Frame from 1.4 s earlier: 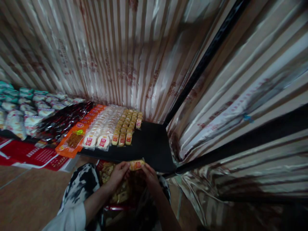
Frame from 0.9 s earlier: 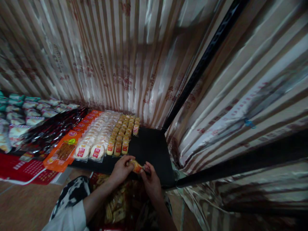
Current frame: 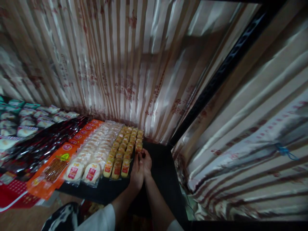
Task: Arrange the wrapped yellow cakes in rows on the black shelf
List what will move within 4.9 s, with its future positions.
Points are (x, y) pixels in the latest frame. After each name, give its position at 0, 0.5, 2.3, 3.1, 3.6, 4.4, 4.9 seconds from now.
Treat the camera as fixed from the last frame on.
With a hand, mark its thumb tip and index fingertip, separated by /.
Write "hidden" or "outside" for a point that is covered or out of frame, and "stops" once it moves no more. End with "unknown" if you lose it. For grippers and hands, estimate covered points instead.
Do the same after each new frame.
left hand: (141, 161)/(139, 154) (138, 158)/(136, 153) (113, 218)/(117, 206) outside/(123, 210) outside/(119, 210) outside outside
right hand: (139, 152)/(140, 149) (138, 150)/(139, 145) (122, 213)/(120, 211) (130, 224)/(129, 214) (127, 223)/(126, 216) outside outside

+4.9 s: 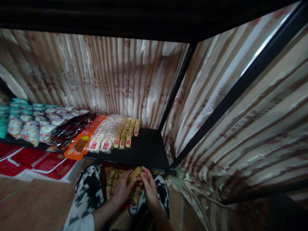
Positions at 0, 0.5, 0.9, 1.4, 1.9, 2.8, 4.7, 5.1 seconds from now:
wrapped yellow cake with red label: (136, 173) (137, 159) (138, 154) (141, 139) (137, 133) stops
wrapped yellow cake with red label: hidden hidden hidden hidden hidden hidden (128, 172) (133, 162)
left hand: (135, 177)/(133, 171) (136, 154)/(138, 161) (139, 147)/(134, 154) (139, 139)/(138, 137) stops
right hand: (143, 173)/(141, 167) (142, 156)/(145, 150) (140, 155)/(138, 145) (141, 141)/(141, 140) (138, 134)/(138, 134) (138, 136)/(139, 132) (135, 180)/(130, 172) (138, 165)/(140, 162)

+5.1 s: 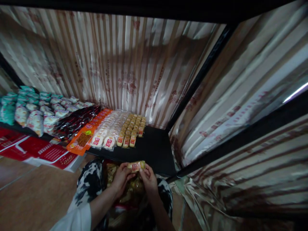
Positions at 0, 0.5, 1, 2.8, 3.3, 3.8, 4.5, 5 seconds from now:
wrapped yellow cake with red label: (136, 166) (146, 149) (142, 134) stops
wrapped yellow cake with red label: hidden hidden hidden hidden (131, 176) (137, 163) (134, 158) (137, 157)
left hand: (132, 169)/(130, 165) (139, 162)/(137, 157) (142, 145)/(141, 140) unknown
right hand: (141, 169)/(143, 165) (148, 149)/(149, 146) (143, 136)/(144, 133) (137, 184)/(133, 182) (133, 178)/(132, 171) (139, 160)/(143, 155) (140, 156)/(143, 151) (138, 156)/(137, 149)

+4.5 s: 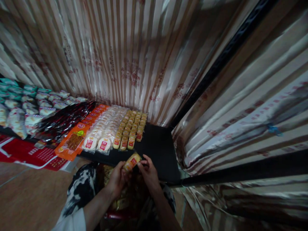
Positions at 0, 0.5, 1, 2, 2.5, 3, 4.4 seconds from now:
wrapped yellow cake with red label: (132, 162) (136, 163) (142, 143) (139, 140) (139, 137) stops
left hand: (127, 163)/(130, 165) (135, 154)/(132, 163) (139, 151)/(140, 147) (138, 151)/(141, 148) (118, 194)/(119, 193) (117, 200)/(121, 198) (133, 176)/(133, 176)
right hand: (139, 163)/(142, 155) (137, 164)/(136, 155) (144, 142)/(145, 141) (141, 144)/(143, 141) unknown

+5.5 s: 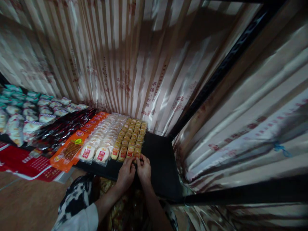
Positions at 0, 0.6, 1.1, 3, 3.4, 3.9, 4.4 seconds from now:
wrapped yellow cake with red label: hidden hidden hidden (122, 205) (121, 207) (126, 204) (129, 188)
left hand: (133, 165)/(136, 158) (132, 167)/(137, 156) (131, 168)/(135, 157) (115, 202)/(116, 202) (115, 211)/(116, 207) (119, 211)/(119, 197) (124, 188)/(123, 177)
right hand: (138, 158)/(140, 154) (138, 156)/(140, 153) (137, 155)/(139, 153) (125, 221)/(124, 207) (131, 227)/(124, 212) (134, 207)/(135, 197) (133, 193)/(136, 182)

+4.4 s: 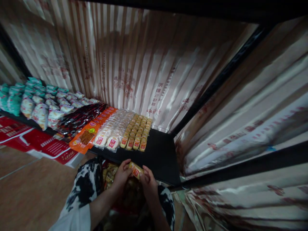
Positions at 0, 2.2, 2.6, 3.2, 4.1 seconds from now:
wrapped yellow cake with red label: (136, 171) hidden (153, 127) stops

